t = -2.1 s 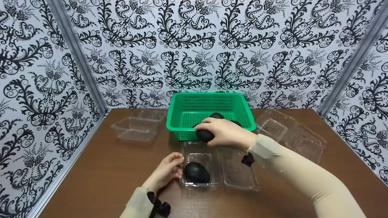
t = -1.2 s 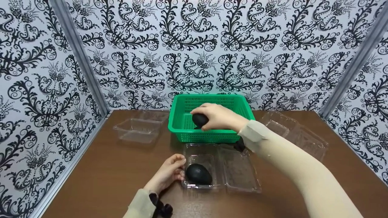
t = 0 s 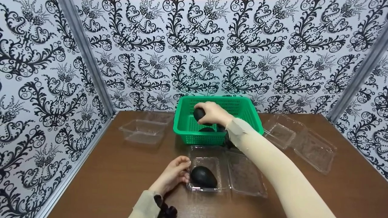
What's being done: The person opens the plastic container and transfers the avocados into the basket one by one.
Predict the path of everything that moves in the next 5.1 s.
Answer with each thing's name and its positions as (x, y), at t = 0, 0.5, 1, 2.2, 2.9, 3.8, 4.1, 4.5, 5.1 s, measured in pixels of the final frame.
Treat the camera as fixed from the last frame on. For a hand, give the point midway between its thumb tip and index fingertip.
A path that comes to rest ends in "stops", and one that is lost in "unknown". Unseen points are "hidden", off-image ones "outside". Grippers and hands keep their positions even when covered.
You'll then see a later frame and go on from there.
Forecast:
dark avocado: (200, 114) (198, 115) (197, 114) (193, 118) (191, 121) (189, 125) stops
right hand: (197, 117) (195, 117) (195, 116) (190, 119) (189, 122) (186, 126) stops

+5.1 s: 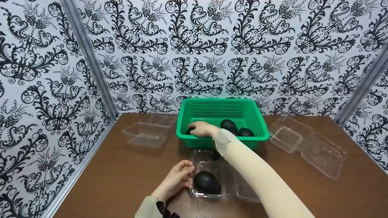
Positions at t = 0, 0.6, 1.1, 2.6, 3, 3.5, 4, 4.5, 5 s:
right hand: (190, 131) (196, 132) (201, 140) (204, 185) (203, 184) (203, 185) (203, 185) (203, 184) (204, 181)

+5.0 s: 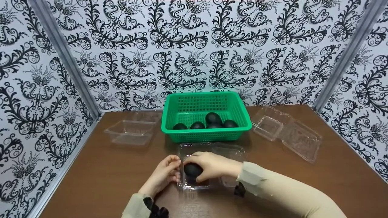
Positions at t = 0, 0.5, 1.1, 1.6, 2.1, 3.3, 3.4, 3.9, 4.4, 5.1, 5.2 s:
dark avocado: (194, 170) (194, 167) (196, 165) (198, 163) (199, 161) (204, 147) (204, 145) (203, 133) (201, 124) (198, 114) (198, 113)
right hand: (192, 174) (192, 170) (194, 168) (195, 166) (196, 164) (201, 150) (202, 148) (200, 137) (198, 128) (196, 116) (196, 115)

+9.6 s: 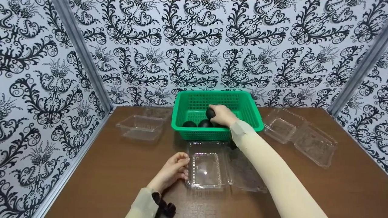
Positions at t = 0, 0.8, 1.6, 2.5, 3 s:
right hand: (211, 114) (211, 114) (211, 114) (214, 117) (218, 119)

